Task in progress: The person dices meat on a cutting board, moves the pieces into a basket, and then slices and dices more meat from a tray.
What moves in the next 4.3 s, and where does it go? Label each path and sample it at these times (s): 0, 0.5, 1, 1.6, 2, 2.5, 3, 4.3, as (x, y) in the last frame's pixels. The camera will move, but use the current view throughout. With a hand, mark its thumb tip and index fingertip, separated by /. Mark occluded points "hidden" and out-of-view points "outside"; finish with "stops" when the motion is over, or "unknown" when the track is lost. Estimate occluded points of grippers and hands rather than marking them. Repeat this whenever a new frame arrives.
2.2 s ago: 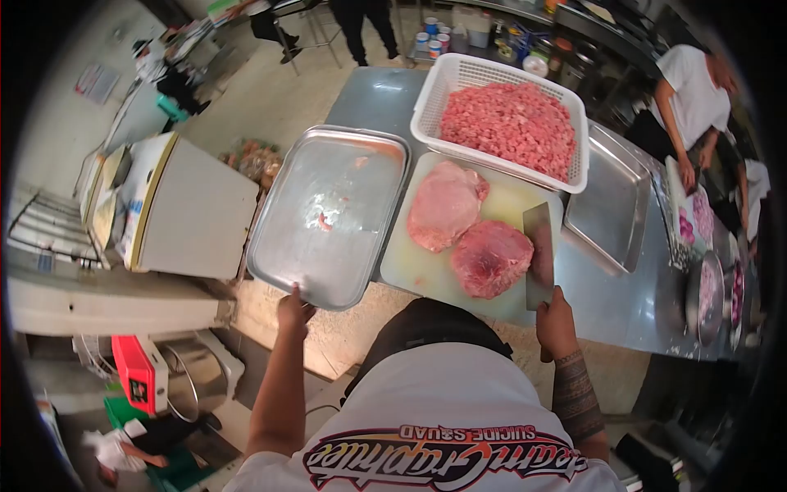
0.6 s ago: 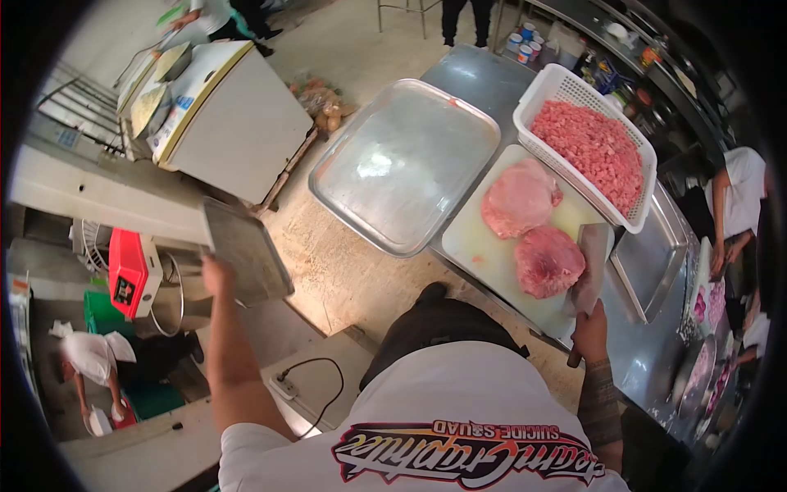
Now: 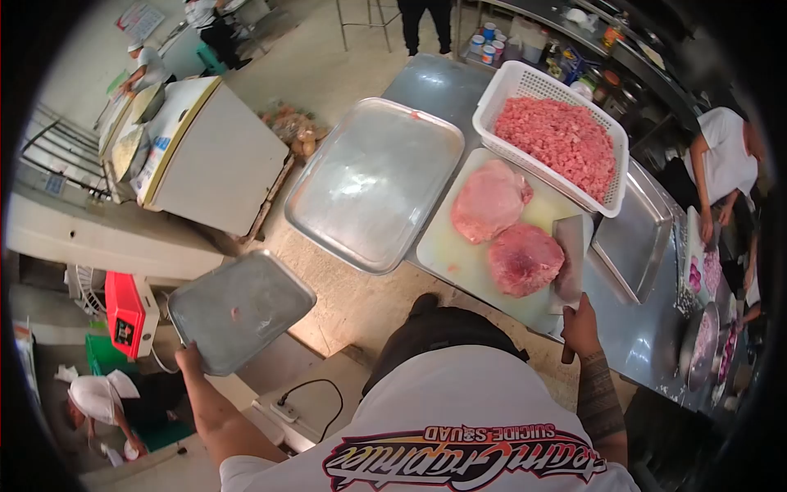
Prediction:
shallow metal tray: (241, 310) (267, 208) (375, 175) (385, 172) stops
steel cleaver: (568, 262) (569, 262) (570, 271) (570, 276) (570, 282) (568, 280) (568, 279) (565, 266)
pale pink meat slab: (489, 200) (489, 200) (489, 200) (489, 200) (493, 202) (501, 205) (470, 190) (397, 172)
dark red meat slab: (524, 260) (524, 260) (524, 260) (524, 260) (524, 260) (524, 260) (524, 260) (489, 248)
left hand: (193, 339)/(192, 339) (213, 290)/(219, 291) (333, 232)/(330, 240) (400, 225)/(390, 207) (481, 184)/(464, 166) (508, 184)/(501, 184) (464, 172)/(470, 174) (492, 222)/(476, 198)
right hand: (568, 309)/(574, 300) (569, 306)/(573, 294) (568, 314)/(574, 305) (563, 329)/(571, 315) (569, 335)/(575, 330) (558, 333)/(566, 330) (558, 332)/(569, 325) (582, 316)/(587, 309)

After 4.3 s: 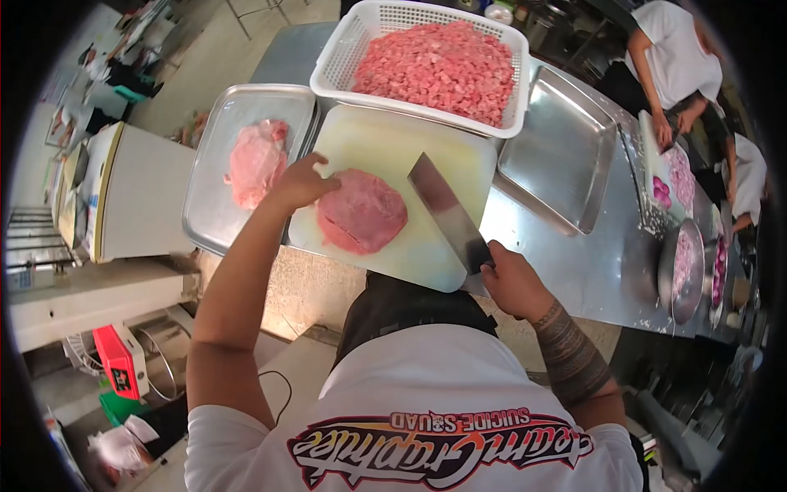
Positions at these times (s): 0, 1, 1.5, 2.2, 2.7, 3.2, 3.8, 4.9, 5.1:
steel cleaver: (448, 213) (432, 197) (411, 185) (381, 157) (404, 180) (402, 190) (391, 186) stops
dark red meat slab: (362, 212) (373, 198) stops
left hand: (343, 186)/(331, 163) (380, 209)/(378, 162) (373, 197)/(379, 164) (374, 208)/(377, 162) (368, 155)/(361, 136) (380, 93)/(376, 120) (370, 105)/(363, 125) (355, 107)/(350, 126) (354, 94)/(351, 115)
right hand: (484, 270)/(491, 259) (468, 268)/(475, 256) (460, 262)/(464, 248) (418, 218)/(420, 210) (448, 252)/(450, 243) (445, 260)/(448, 247) (429, 243)/(433, 235) (419, 246)/(420, 238) (423, 256)/(428, 247)

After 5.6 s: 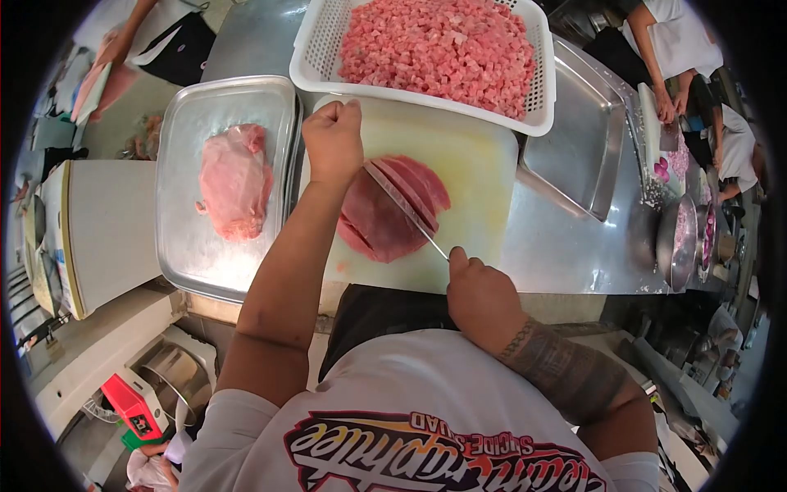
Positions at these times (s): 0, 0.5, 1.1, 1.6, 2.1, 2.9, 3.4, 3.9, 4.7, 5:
steel cleaver: (401, 205) (402, 196) (393, 205) (403, 210) (392, 212) (396, 212) (399, 218) (384, 204) (416, 238) (399, 213)
left hand: (353, 102)/(346, 127) (359, 90)/(360, 114) (344, 106)/(339, 134) (352, 94)/(352, 122) (346, 111)/(338, 139) (349, 91)/(344, 122) (353, 107)/(350, 134) (341, 114)/(333, 141) (387, 244)/(364, 198) (376, 239)/(353, 186)
right hand: (461, 282)/(461, 275) (461, 265)/(462, 253) (449, 280)/(449, 267) (464, 291)/(467, 279) (447, 287)/(449, 277) (455, 291)/(457, 278) (464, 298)/(464, 285) (435, 271)/(435, 263) (478, 321)/(482, 310) (458, 296)/(466, 284)

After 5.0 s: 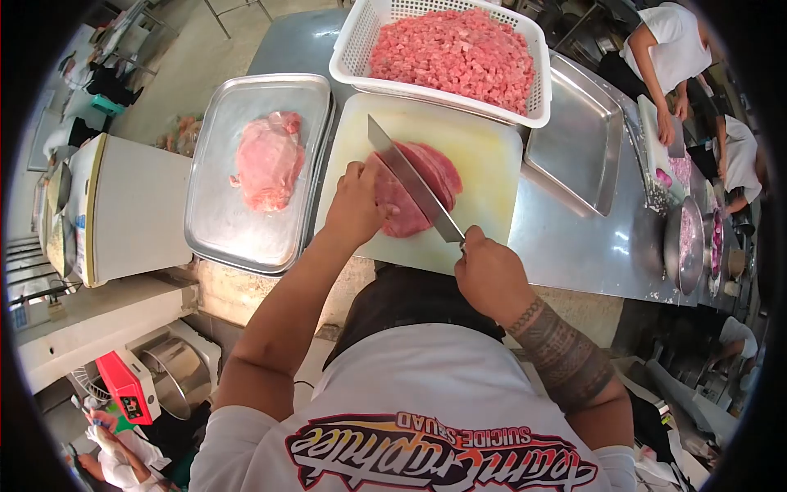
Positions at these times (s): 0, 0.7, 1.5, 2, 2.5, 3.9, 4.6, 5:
steel cleaver: (414, 181) (361, 142) (395, 172) (398, 178) (407, 200) (386, 175) (378, 171) (399, 206)
right hand: (466, 261)/(474, 249) (413, 200)/(413, 185) (447, 241)/(449, 226) (455, 252)/(457, 234) (452, 262)/(456, 251) (431, 242)/(435, 229) (425, 234)/(426, 221) (447, 279)/(451, 263)

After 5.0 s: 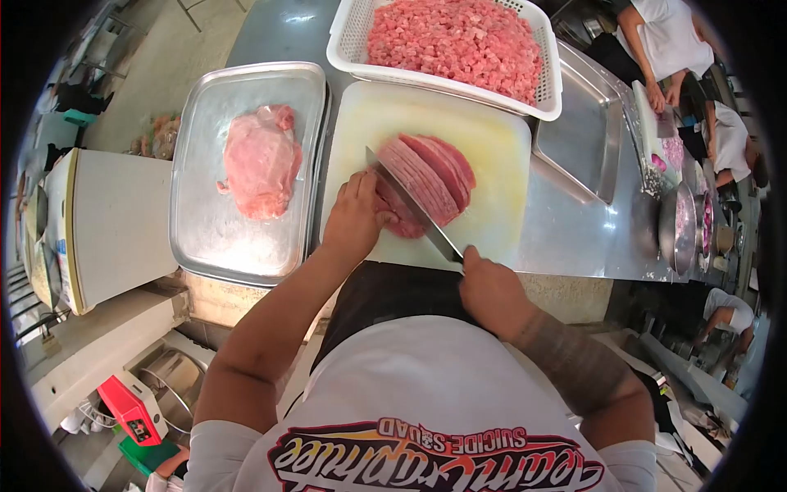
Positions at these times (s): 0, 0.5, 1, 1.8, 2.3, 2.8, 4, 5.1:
steel cleaver: (413, 205) (416, 208) (388, 184) (404, 207) (407, 214) (413, 211) (437, 179) (531, 206)
left hand: (389, 218)/(376, 173) (388, 218)/(374, 178) (386, 218)/(372, 178) (377, 213)/(368, 181) (378, 213)/(370, 183) (378, 219)/(371, 193) (377, 226)/(371, 190) (392, 237)/(413, 196)
right hand: (469, 281)/(471, 264) (477, 290)/(483, 276) (444, 257)/(446, 243) (460, 290)/(464, 278) (457, 288)/(462, 279) (470, 292)/(477, 280) (478, 276)/(487, 262) (512, 273)/(519, 267)

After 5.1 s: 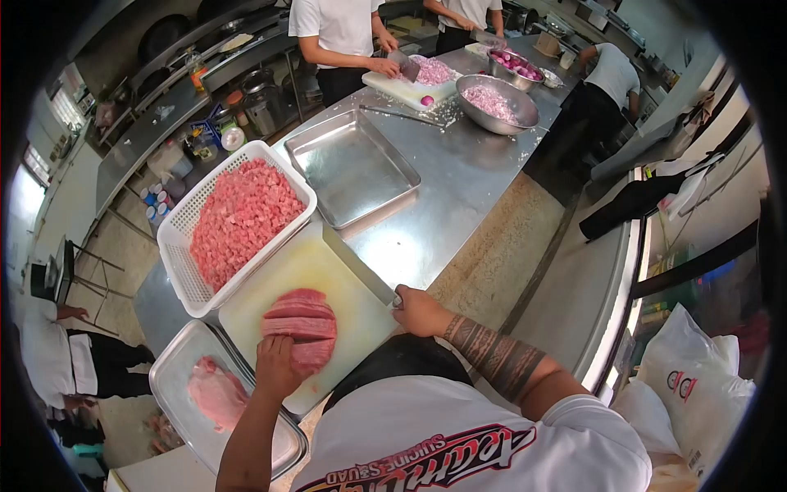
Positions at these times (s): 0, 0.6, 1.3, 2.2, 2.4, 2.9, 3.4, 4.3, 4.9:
steel cleaver: (358, 267) (358, 263) (352, 262) (343, 260) (346, 260) (337, 270) (338, 265) (343, 270) (348, 270)
dark red meat slab: (299, 328) (299, 328) (299, 328) (308, 317) (309, 328) (310, 331) (301, 317) (299, 315) (297, 308)
small stack of meat slices: (305, 355) (306, 361) (242, 324) stops
left hand: (314, 372)/(294, 342) (315, 380)/(293, 363) (222, 304)/(243, 314) (304, 338)/(303, 287) (313, 347)/(300, 305) (320, 352)/(303, 308) (324, 341)/(317, 323) (303, 358)/(299, 338) (276, 297)/(275, 294)
right hand: (396, 311)/(400, 302) (397, 304)/(403, 298) (391, 306)/(396, 295) (390, 307)/(392, 299) (392, 305)/(393, 298) (390, 300)/(390, 292) (388, 292)/(388, 284) (397, 289)/(392, 278) (399, 301)/(399, 288)

